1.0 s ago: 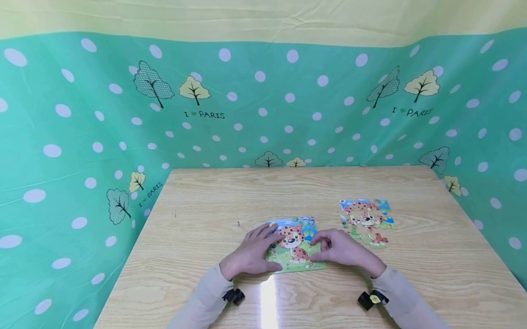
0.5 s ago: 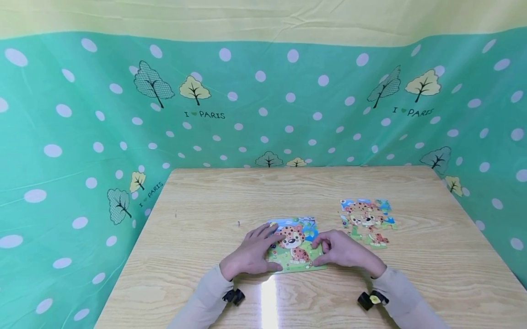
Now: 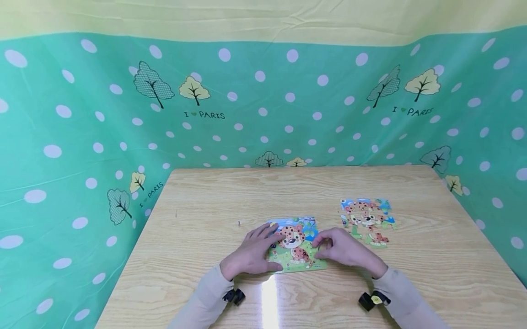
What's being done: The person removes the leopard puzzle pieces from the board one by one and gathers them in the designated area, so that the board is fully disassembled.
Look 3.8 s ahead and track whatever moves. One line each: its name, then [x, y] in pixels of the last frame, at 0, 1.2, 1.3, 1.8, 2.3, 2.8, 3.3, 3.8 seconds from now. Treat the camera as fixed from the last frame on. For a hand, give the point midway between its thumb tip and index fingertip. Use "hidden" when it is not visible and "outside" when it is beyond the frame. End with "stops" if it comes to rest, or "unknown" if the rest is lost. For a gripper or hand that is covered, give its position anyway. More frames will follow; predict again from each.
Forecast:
green leopard puzzle corner piece: [316, 257] [322, 240] [327, 238] [343, 235] [361, 235] [380, 235] [399, 241] [395, 242]
right hand: [311, 255] [326, 235] [329, 233] [345, 226] [363, 226] [383, 225] [404, 230] unknown

